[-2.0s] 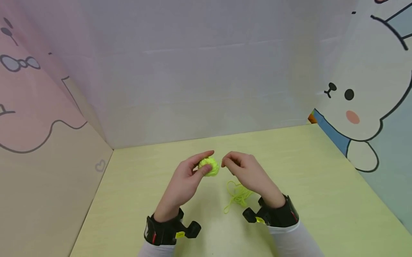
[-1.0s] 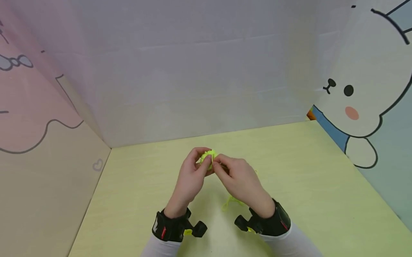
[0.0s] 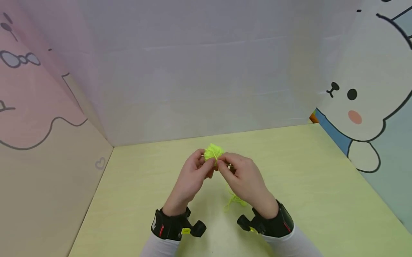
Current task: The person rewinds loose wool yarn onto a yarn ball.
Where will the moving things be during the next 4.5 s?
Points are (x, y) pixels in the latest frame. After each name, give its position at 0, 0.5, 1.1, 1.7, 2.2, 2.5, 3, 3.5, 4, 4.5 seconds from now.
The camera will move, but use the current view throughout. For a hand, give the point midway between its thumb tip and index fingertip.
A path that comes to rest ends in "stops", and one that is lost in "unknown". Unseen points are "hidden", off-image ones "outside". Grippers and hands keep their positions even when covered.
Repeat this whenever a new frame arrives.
neon yellow yarn ball: (214, 153) (206, 150) (211, 168) (209, 163) (208, 156) (208, 151) (212, 160) (214, 170) (210, 163) (210, 157)
left hand: (214, 158) (203, 153) (211, 170) (209, 166) (207, 159) (206, 155) (210, 160) (213, 171) (210, 165) (210, 159)
right hand: (216, 165) (209, 175) (222, 162) (216, 165) (211, 172) (209, 175) (213, 172) (221, 164) (221, 165) (216, 167)

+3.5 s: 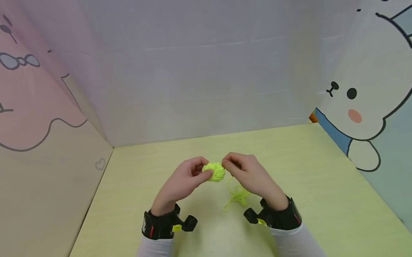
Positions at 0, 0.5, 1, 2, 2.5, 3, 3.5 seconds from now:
neon yellow yarn ball: (214, 171) (211, 165) (210, 159) (208, 155) (214, 173) (210, 164) (214, 166)
left hand: (213, 172) (211, 166) (210, 161) (206, 155) (213, 172) (210, 163) (215, 165)
right hand: (221, 166) (221, 166) (217, 168) (209, 175) (220, 168) (225, 166) (226, 159)

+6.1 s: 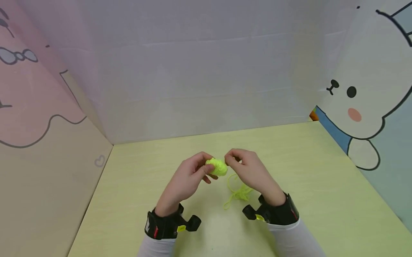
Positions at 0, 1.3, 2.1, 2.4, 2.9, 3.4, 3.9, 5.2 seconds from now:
neon yellow yarn ball: (216, 167) (216, 158) (213, 154) (216, 161) (219, 175) (213, 169) (214, 161) (214, 166)
left hand: (215, 165) (215, 156) (210, 154) (212, 160) (217, 174) (212, 170) (212, 164) (211, 164)
right hand: (224, 160) (217, 173) (214, 173) (220, 169) (223, 164) (218, 168) (221, 169) (221, 162)

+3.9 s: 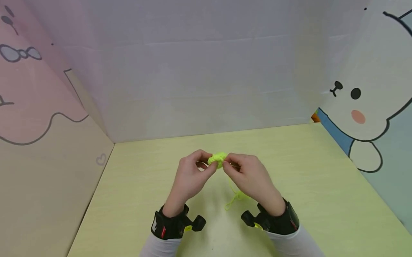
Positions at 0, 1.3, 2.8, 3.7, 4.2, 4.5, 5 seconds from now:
neon yellow yarn ball: (218, 160) (218, 165) (214, 150) (214, 167) (214, 164) (212, 156) (211, 150)
left hand: (215, 162) (214, 162) (208, 152) (210, 165) (212, 162) (209, 157) (205, 153)
right hand: (224, 167) (225, 161) (213, 170) (221, 162) (219, 162) (214, 167) (208, 172)

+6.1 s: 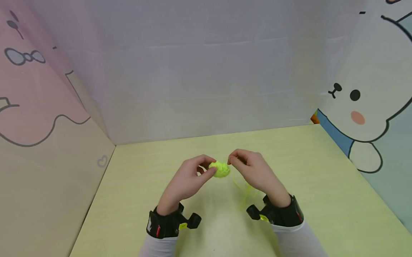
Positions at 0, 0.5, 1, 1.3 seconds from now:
neon yellow yarn ball: (220, 169) (215, 161) (212, 157) (212, 156)
left hand: (217, 167) (213, 161) (207, 157) (206, 157)
right hand: (228, 161) (219, 167) (210, 177) (207, 178)

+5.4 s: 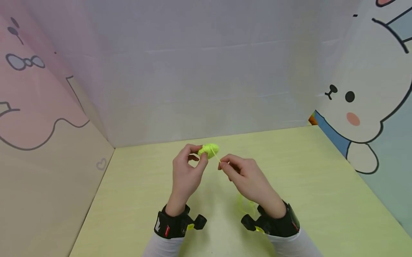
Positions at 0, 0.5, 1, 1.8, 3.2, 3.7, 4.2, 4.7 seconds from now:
neon yellow yarn ball: (209, 151) (210, 151) (217, 165) (210, 159) (205, 169) (202, 166) (211, 175) (201, 156)
left hand: (205, 152) (205, 153) (211, 163) (208, 160) (207, 166) (205, 163) (211, 170) (201, 153)
right hand: (218, 168) (215, 171) (217, 172) (217, 171) (215, 164) (224, 159) (212, 164) (202, 178)

